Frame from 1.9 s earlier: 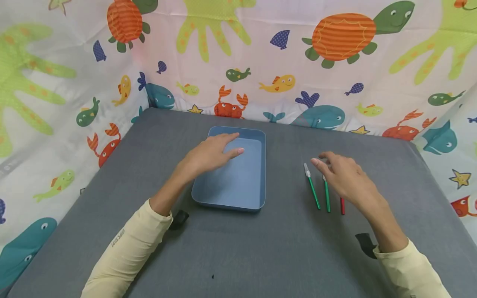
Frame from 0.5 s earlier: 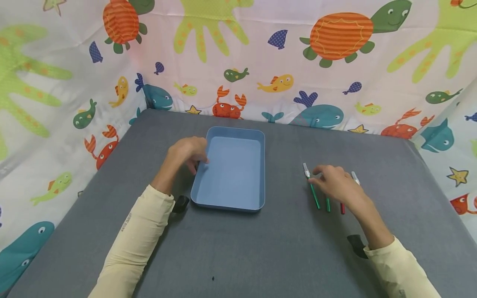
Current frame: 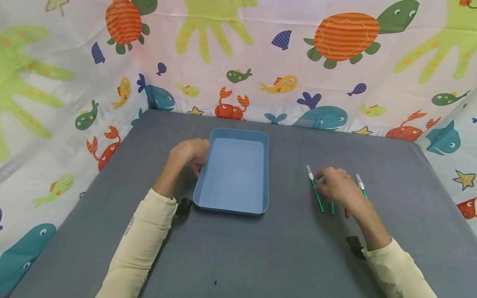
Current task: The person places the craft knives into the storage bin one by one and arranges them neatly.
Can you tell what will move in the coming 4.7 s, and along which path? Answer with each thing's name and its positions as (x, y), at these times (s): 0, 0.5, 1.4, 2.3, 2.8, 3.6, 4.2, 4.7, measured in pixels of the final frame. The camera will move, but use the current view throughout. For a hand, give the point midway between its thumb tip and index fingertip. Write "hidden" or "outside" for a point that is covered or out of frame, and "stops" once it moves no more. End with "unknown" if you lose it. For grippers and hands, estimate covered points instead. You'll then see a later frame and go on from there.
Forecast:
green craft knife with clear cap: (315, 189) (314, 189) (312, 183) (270, 172) (241, 178) (209, 186) stops
right hand: (315, 184) (316, 190) (311, 185) (272, 172) (243, 178) (211, 183) (210, 190) (215, 190)

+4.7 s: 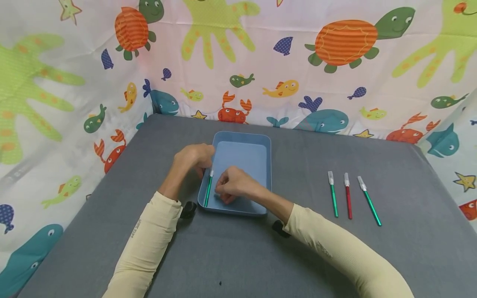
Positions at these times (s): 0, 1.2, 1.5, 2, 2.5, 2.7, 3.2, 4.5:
green craft knife with clear cap: (333, 194) (333, 194) (333, 194) (333, 194) (332, 193) (329, 193) (330, 193) (284, 178)
right hand: (219, 191) (289, 170) (310, 173) (333, 181) (332, 193) (330, 194) (329, 194) (285, 177)

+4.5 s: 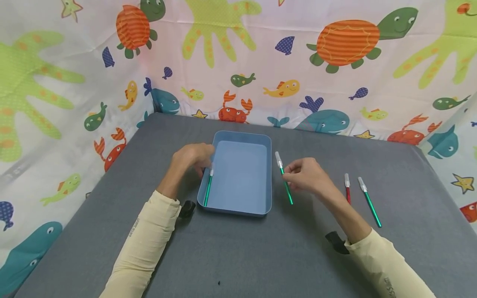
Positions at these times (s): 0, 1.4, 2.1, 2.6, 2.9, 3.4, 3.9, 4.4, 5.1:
green craft knife with clear cap: (285, 178) (224, 186) (215, 186) stops
right hand: (286, 177) (225, 183) (217, 186) (218, 185) (218, 185) (230, 177) (265, 166) (306, 171) (365, 179)

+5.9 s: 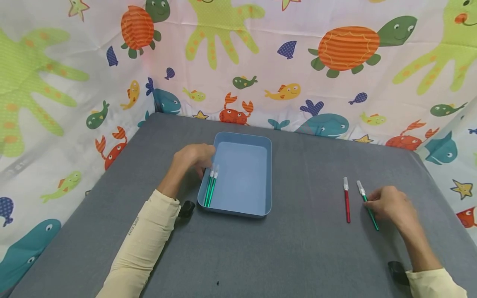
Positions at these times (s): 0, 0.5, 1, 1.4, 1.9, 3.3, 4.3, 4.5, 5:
green craft knife with clear cap: (368, 206) (365, 201) (341, 192) (314, 182) (284, 173) (221, 187) (216, 186) stops
right hand: (369, 205) (367, 200) (340, 189) (312, 179) (285, 172) (224, 188) (226, 191) (232, 186) (266, 173)

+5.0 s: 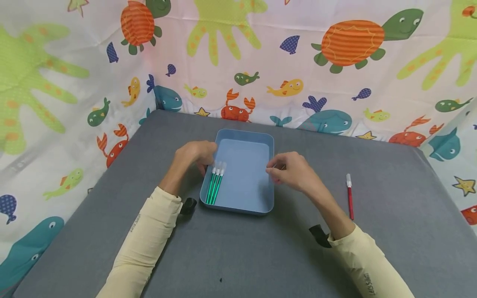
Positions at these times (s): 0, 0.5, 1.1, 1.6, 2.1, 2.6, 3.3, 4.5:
red craft knife with clear cap: (350, 197) (350, 197) (350, 197) (348, 195) (347, 194) (347, 195) (335, 185) (235, 184)
right hand: (269, 171) (312, 177) (352, 186) (355, 197) (351, 199) (352, 201) (338, 187) (240, 184)

